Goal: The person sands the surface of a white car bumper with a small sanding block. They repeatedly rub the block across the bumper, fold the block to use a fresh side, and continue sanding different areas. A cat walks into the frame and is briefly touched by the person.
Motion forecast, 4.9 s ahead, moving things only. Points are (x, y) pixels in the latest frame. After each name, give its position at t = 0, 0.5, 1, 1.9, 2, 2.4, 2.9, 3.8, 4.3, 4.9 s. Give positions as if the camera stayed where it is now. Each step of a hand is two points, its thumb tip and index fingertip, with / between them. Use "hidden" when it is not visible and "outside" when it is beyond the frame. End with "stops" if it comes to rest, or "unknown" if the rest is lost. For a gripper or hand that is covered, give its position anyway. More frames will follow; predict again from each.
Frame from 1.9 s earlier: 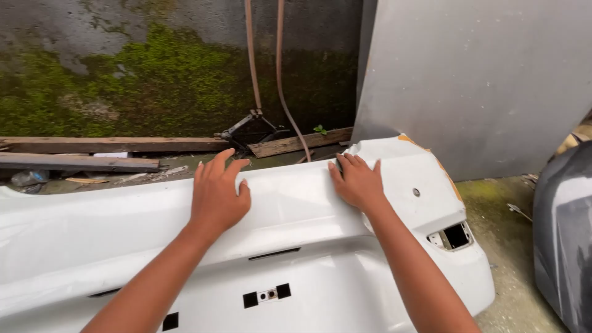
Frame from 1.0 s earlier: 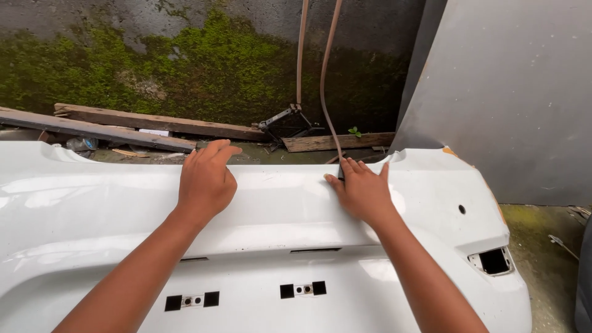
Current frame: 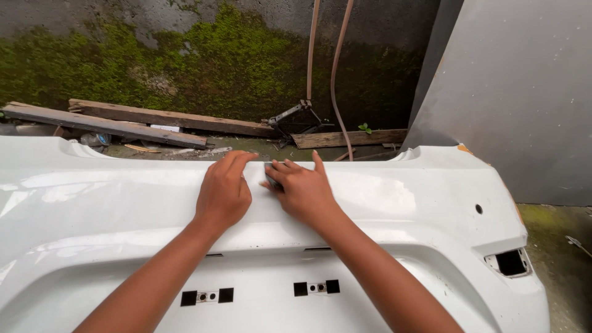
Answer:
dark gray folded sandpaper: (273, 178) (275, 171) (297, 166) (407, 217) (422, 220) (439, 235) (428, 206) (412, 202) (410, 196) (318, 236)
left hand: (234, 177)/(256, 158) (240, 183)/(260, 169) (241, 183)/(260, 171) (395, 204)/(389, 209) (414, 210)/(404, 216) (435, 225)/(433, 222) (434, 202)/(418, 171) (413, 202)/(408, 190) (419, 198)/(413, 182) (277, 204)/(274, 178)
right hand: (269, 185)/(265, 169) (286, 180)/(274, 161) (307, 174)/(296, 158) (414, 200)/(413, 197) (432, 205)/(428, 205) (454, 218)/(448, 226) (460, 215)/(448, 216) (423, 209)/(415, 222) (420, 198)/(413, 212) (341, 269)/(322, 220)

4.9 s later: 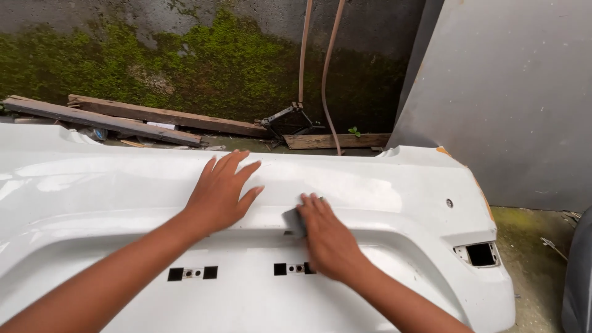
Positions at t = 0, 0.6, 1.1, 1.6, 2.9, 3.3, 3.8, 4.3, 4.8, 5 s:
dark gray folded sandpaper: (297, 220) (257, 218) (273, 165) (274, 160) (284, 201) (267, 196) (266, 195) (267, 194) (252, 190) (254, 189)
left hand: (259, 188)/(257, 165) (223, 176)/(218, 158) (230, 179)/(223, 159) (231, 179)/(224, 159) (272, 203)/(272, 196) (258, 195)/(250, 203) (259, 196)/(245, 174) (259, 196)/(263, 207) (255, 195)/(247, 207) (256, 197)/(255, 200)
right hand: (318, 251)/(301, 205) (241, 254)/(253, 205) (251, 174)/(272, 155) (251, 184)/(264, 160) (307, 190)/(306, 184) (287, 192)/(289, 187) (281, 198)/(279, 202) (281, 195)/(290, 178) (252, 213)/(263, 181) (260, 209)/(269, 179)

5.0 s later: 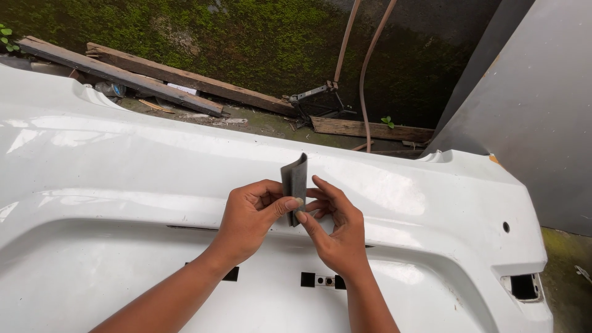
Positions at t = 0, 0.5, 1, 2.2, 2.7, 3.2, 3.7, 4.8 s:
dark gray folded sandpaper: (295, 189) (308, 188) (332, 196) (316, 200) (310, 193) (309, 209) (310, 213) (314, 211)
left hand: (298, 200)/(295, 202) (278, 182)/(278, 203) (316, 223)/(304, 186) (301, 208)/(294, 193) (297, 203)/(295, 190) (295, 199)/(297, 197) (293, 202)/(294, 200) (291, 205)/(288, 208)
right hand: (299, 214)/(314, 179) (322, 203)/(323, 211) (335, 197)/(343, 190) (336, 199)/(330, 198) (321, 200)/(325, 189) (309, 214)/(315, 198) (318, 209)/(310, 201) (319, 205)/(303, 194)

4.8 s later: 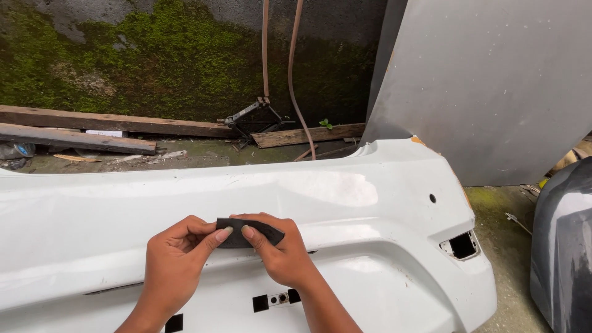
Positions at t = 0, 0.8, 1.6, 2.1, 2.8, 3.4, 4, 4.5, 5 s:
dark gray folded sandpaper: (247, 233) (253, 232) (210, 232) hidden hidden hidden (221, 183) (225, 180) (229, 176)
left hand: (224, 233)/(221, 237) (224, 235)/(229, 219) (177, 208)/(161, 177) (189, 210)/(177, 182) stops
right hand: (245, 227)/(231, 219) (252, 226)/(234, 219) (189, 250)/(203, 200) (214, 160)/(227, 167) (232, 174)/(233, 155) (229, 179)/(225, 157) (223, 185)/(213, 165) (228, 179)/(221, 161) (232, 177)/(226, 155)

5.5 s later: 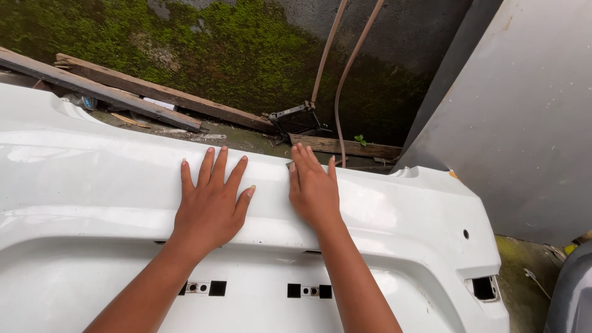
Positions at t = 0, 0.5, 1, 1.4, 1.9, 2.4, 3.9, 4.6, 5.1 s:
dark gray folded sandpaper: (290, 166) (302, 178) (314, 191) (303, 217) (274, 230) (286, 233) (287, 237) (280, 241) (243, 236)
left hand: (250, 189)/(243, 163) (251, 190)/(245, 163) (261, 239)/(271, 217) (273, 264)/(274, 242) (277, 251)/(276, 228) (239, 274)/(245, 242) (236, 244)/(264, 221) (218, 238)/(245, 210) (208, 232)/(236, 205)
right hand: (294, 167)/(293, 147) (284, 189)/(280, 158) (313, 200)/(321, 183) (310, 230)/(307, 215) (286, 253)/(276, 235) (299, 249)/(286, 235) (292, 253)/(282, 239) (290, 256)/(275, 242) (250, 257)/(235, 242)

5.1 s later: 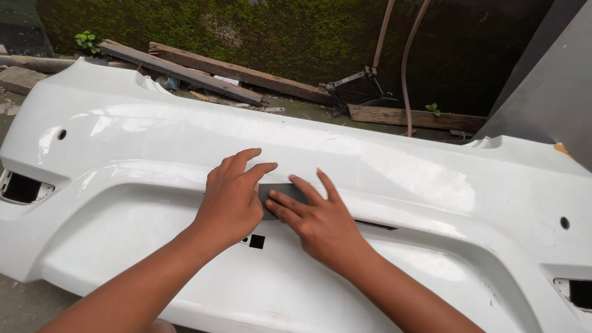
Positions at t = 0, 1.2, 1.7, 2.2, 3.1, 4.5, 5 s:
dark gray folded sandpaper: (279, 199) (317, 189) (309, 191) (305, 194) (315, 199) (319, 197) (317, 194)
left hand: (246, 191)/(273, 169) (302, 189)/(290, 213) (300, 190)/(282, 209) (299, 192)/(290, 203) (294, 190)/(295, 196) (298, 196)/(291, 170) (296, 187)/(285, 166)
right hand: (285, 219)/(272, 204) (334, 203)/(351, 168) (308, 220)/(322, 174) (295, 235)/(319, 173) (325, 210)/(333, 164) (335, 190)/(352, 170) (341, 189)/(361, 162)

